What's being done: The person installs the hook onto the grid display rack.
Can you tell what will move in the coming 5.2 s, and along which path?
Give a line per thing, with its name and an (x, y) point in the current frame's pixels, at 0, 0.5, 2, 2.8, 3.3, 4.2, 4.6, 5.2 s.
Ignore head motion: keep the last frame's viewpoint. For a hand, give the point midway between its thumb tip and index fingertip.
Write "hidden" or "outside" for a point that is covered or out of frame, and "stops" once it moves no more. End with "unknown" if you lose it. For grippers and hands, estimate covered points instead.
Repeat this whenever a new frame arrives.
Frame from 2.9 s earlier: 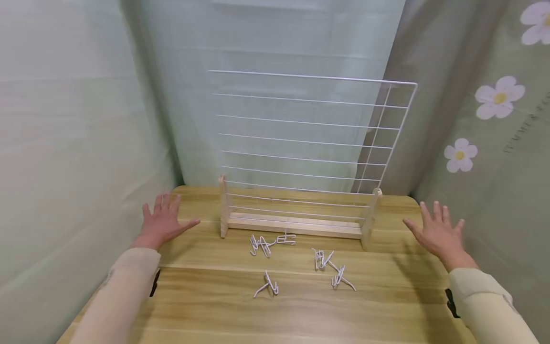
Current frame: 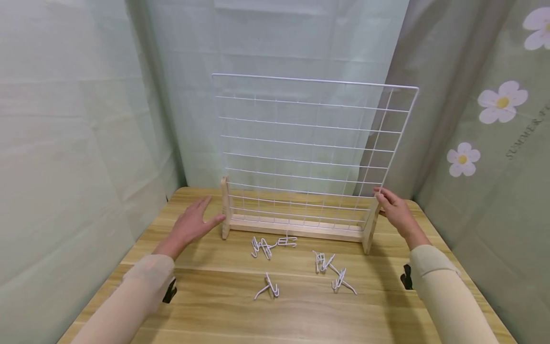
left hand: (207, 207) (214, 210) (242, 242) (251, 260) (252, 273) (258, 290) stops

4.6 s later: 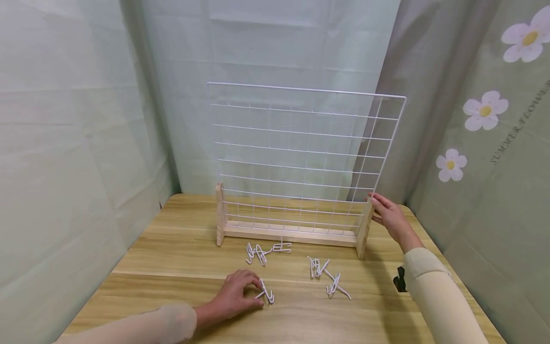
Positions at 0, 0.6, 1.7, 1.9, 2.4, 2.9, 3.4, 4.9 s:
white metal hook: (266, 291) (265, 292) (264, 293) (264, 291) (262, 286) (259, 272) (252, 251) (239, 199)
left hand: (253, 299) (252, 299) (251, 297) (251, 296) (250, 288) (248, 275) (244, 256) (229, 204)

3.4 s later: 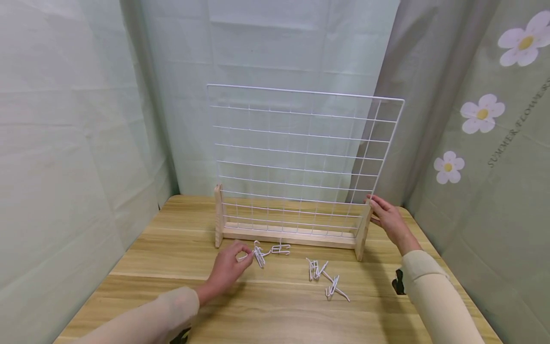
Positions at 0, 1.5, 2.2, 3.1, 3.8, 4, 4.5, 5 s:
white metal hook: (251, 252) (238, 201) (239, 184) (239, 171) stops
left hand: (243, 257) (228, 206) (229, 188) (227, 174) (229, 174) (229, 175) stops

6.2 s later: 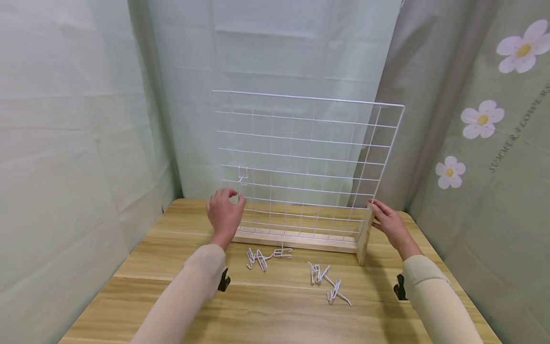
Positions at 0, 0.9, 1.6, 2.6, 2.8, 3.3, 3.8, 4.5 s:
left hand: (229, 196) (233, 209) (239, 219) (247, 230) (247, 231) (245, 238) (243, 245) (244, 253)

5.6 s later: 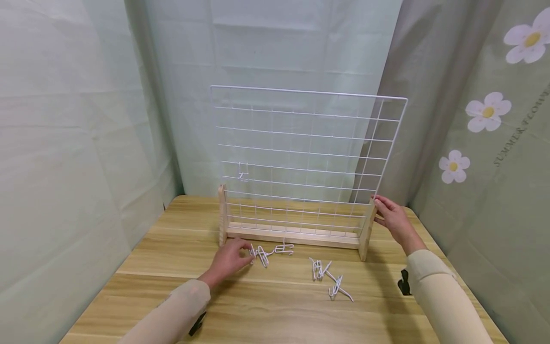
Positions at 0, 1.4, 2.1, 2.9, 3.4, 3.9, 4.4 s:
left hand: (243, 255) (232, 249) (233, 246) (238, 256) (234, 251) (236, 253) (238, 254)

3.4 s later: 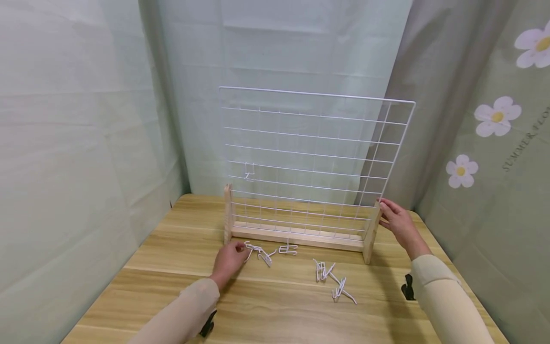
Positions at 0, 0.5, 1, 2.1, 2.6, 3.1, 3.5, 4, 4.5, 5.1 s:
white metal hook: (253, 248) (254, 248) (253, 247) (252, 247) (251, 245) (249, 241) (248, 234) (253, 226) (257, 216) (254, 204)
left hand: (238, 250) (241, 253) (243, 253) (243, 252) (240, 251) (239, 247) (238, 241) (242, 231) (249, 220) (245, 208)

